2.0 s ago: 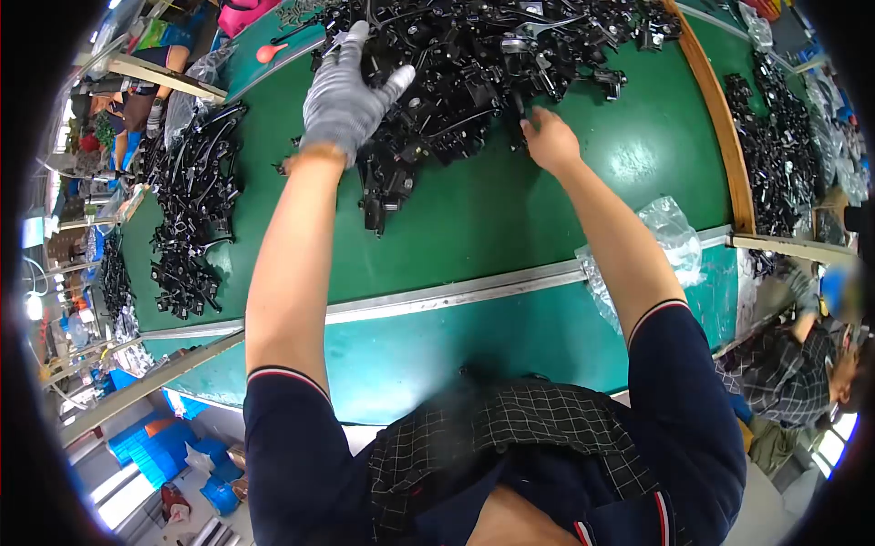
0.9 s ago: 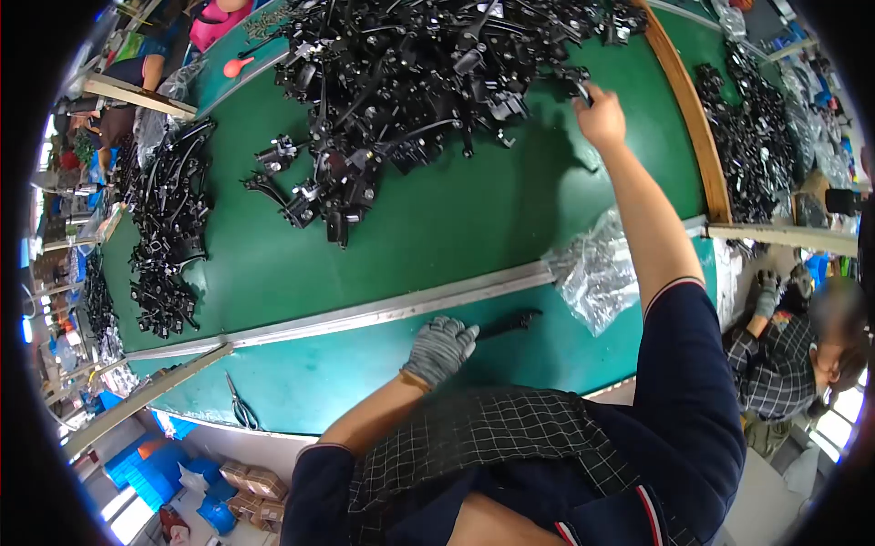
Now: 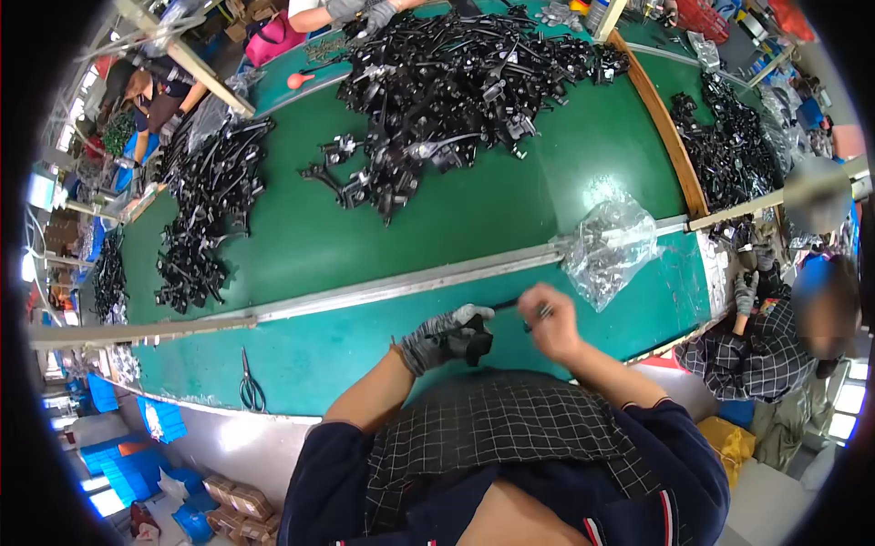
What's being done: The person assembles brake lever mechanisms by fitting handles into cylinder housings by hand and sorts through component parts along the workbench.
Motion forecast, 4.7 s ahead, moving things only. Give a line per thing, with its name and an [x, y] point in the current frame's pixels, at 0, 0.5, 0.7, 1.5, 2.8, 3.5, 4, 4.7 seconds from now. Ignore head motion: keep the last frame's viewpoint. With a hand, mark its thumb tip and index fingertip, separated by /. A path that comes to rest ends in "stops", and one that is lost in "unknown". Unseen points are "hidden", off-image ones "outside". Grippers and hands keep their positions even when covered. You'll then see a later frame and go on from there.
black brake lever handle: [526, 322] [528, 325] [528, 342] [485, 276] [511, 282] hidden hidden hidden
black cylinder housing: [469, 341] [462, 386] [469, 403] [472, 345] [466, 293] hidden hidden hidden
left hand: [472, 318]/[491, 321] [471, 345]/[492, 353] [496, 365]/[506, 370] [467, 301]/[486, 314] [468, 279]/[479, 262] [423, 101]/[424, 77] [398, 130]/[397, 102] [385, 149]/[381, 133]
right hand: [518, 304]/[524, 307] [559, 282]/[542, 312] [543, 300]/[532, 329] [522, 294]/[525, 286] [489, 284]/[501, 279] [573, 55]/[579, 46] [576, 64]/[588, 63] [593, 61]/[603, 67]

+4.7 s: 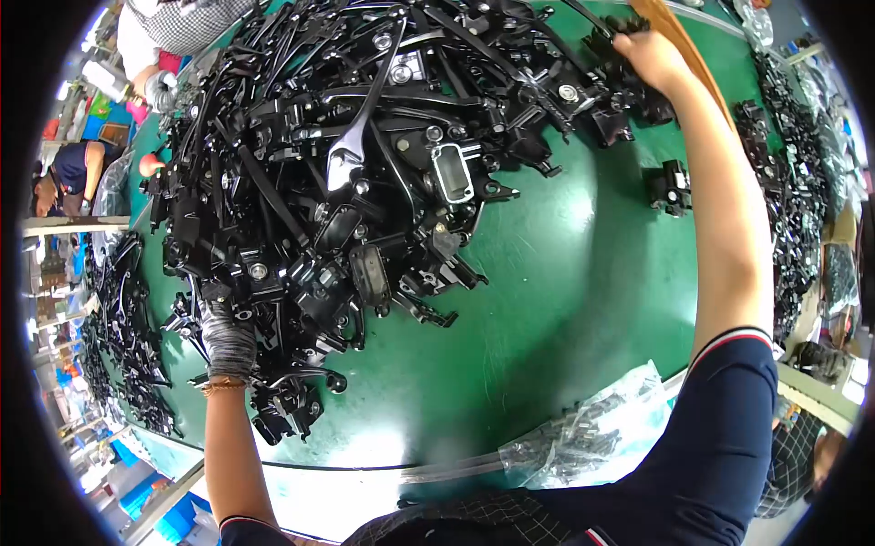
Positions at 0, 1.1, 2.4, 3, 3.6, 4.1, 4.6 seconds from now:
black brake lever handle: [591, 18] [681, 185] [676, 204] [612, 391] [617, 378] [758, 407] outside
black cylinder housing: hidden [448, 470] [351, 472] outside outside outside outside
left hand: [240, 306]/[226, 283] [372, 435]/[345, 408] [359, 474]/[348, 437] outside outside outside outside
right hand: [612, 39]/[628, 49] [626, 340]/[661, 309] [637, 205]/[638, 198] [593, 380]/[613, 352] [578, 381]/[601, 360] [785, 330]/[765, 320] outside

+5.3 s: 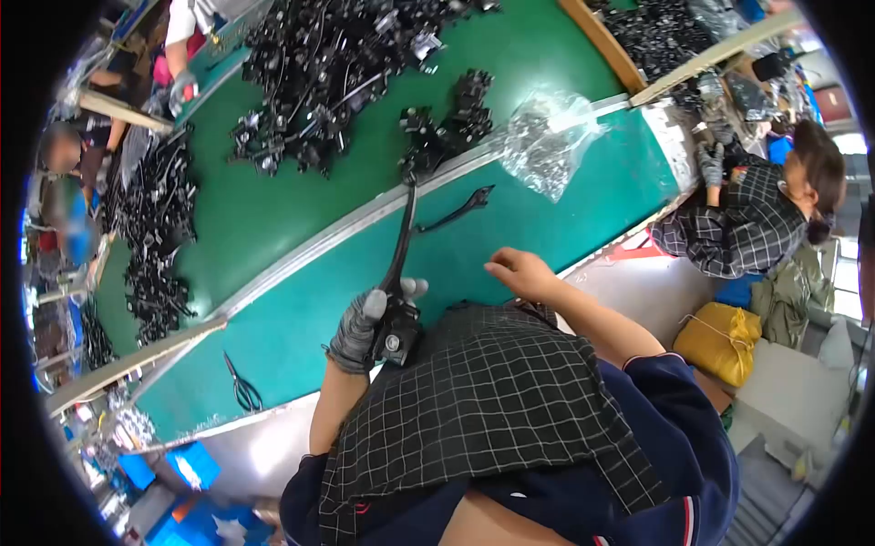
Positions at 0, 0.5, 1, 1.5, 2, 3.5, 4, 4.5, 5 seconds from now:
black brake lever handle: [458, 212] [458, 212] [458, 212] [458, 212] [458, 212] [458, 212] [445, 217] [469, 200] [485, 144]
black brake lever handle: [403, 239] [424, 221] [415, 219] [415, 203] [406, 220] [458, 243] hidden hidden hidden
black cylinder housing: [396, 334] [410, 299] [407, 294] [407, 283] [405, 299] [407, 271] hidden hidden hidden
black cylinder housing: [416, 123] [416, 123] [416, 123] [416, 123] [416, 123] [416, 123] [416, 123] [398, 125] [384, 204]
left hand: [380, 292]/[412, 289] [399, 256]/[425, 264] [395, 246]/[420, 254] [395, 242]/[420, 249] [388, 259]/[420, 266] [383, 242]/[421, 236] [296, 40]/[268, 30] [408, 119]/[406, 119] [367, 197]/[375, 193]
right hand: [490, 265]/[496, 265] [485, 204]/[478, 194] [534, 168]/[544, 152] [514, 167]/[524, 164] [508, 196]/[516, 183] [425, 255]/[459, 252] [457, 192]/[454, 184] [466, 196]/[472, 191] [478, 127]/[467, 145]

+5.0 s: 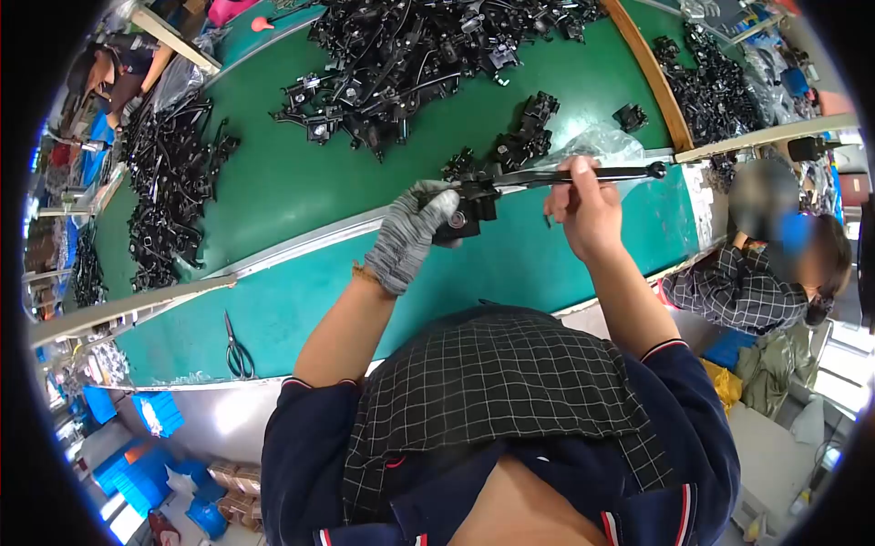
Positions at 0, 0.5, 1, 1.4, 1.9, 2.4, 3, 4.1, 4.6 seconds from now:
black brake lever handle: [567, 176] [534, 280] [525, 254] [474, 251] [469, 233] [512, 264] [568, 285] hidden hidden
black cylinder housing: [465, 209] [470, 326] [478, 308] [456, 301] [463, 293] [476, 326] [503, 319] hidden hidden
small black pivot bolt: [547, 220] [547, 220] [547, 220] [537, 231] [520, 253] hidden hidden hidden hidden
left hand: [451, 198]/[454, 194] [461, 324]/[471, 306] [503, 277]/[504, 278] [455, 270]/[471, 290] [462, 263]/[478, 276] [496, 293]/[503, 306] [518, 284]/[531, 281] [377, 40]/[359, 22] [409, 80]/[391, 44]
right hand: [574, 162]/[556, 175] [529, 274]/[520, 288] [511, 259]/[506, 275] [544, 219]/[559, 208] [517, 264]/[518, 251] [505, 323]/[515, 311] [530, 320]/[550, 294] [494, 167]/[497, 162] [481, 21]/[501, 7]

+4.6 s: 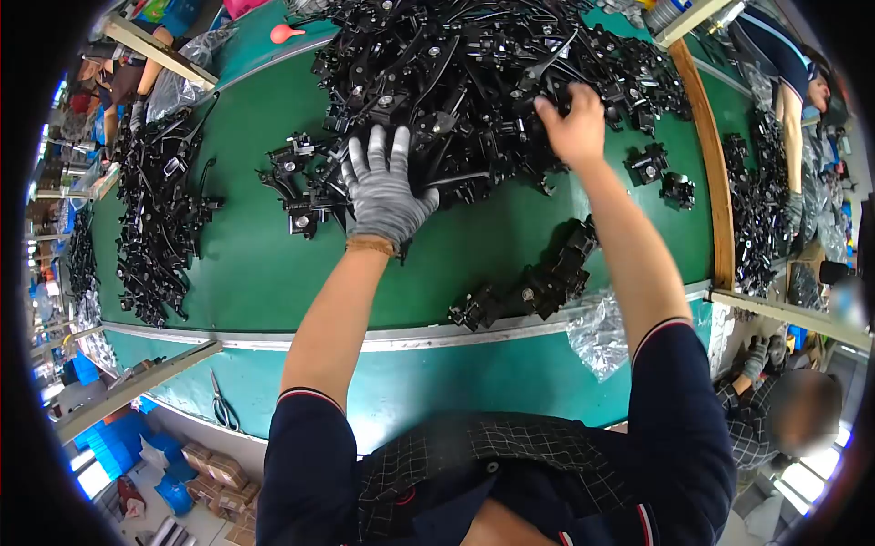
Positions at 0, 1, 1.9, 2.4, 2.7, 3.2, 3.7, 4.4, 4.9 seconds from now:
black brake lever assembly: hidden hidden hidden [502, 158] [540, 130] [518, 117] hidden hidden hidden
bunch of black lever handles: hidden hidden hidden hidden hidden hidden hidden [501, 147] [522, 159]
right hand: [540, 103]/[572, 84] [532, 67]/[546, 75] unknown

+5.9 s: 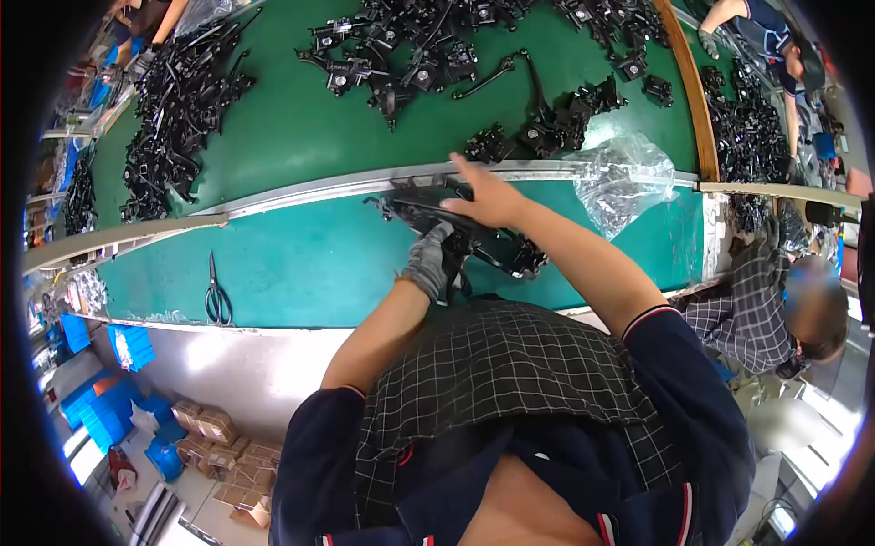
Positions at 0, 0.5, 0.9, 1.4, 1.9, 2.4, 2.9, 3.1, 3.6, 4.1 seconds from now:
bunch of black lever handles: [444, 222] [376, 207] stops
black brake lever assembly: [514, 254] [528, 237] [552, 23] outside hidden hidden hidden hidden hidden hidden
black brake lever handle: [484, 79] [484, 79] [489, 98] [519, 88] [522, 85] [524, 85] [525, 83] [524, 84] [528, 82] [532, 63]
left hand: [442, 223]/[451, 221] [472, 143]/[467, 128] [536, 84]/[516, 57] [515, 86]/[514, 63] [516, 87]/[518, 63] [518, 87]/[520, 64] [517, 86]/[517, 64] [517, 86]/[517, 64] [518, 85]/[516, 63] [521, 73]/[514, 52]
right hand: [453, 205]/[457, 174] [528, 229]/[534, 222] outside/[545, 3] [480, 1]/outside outside outside outside [488, 3]/outside outside outside

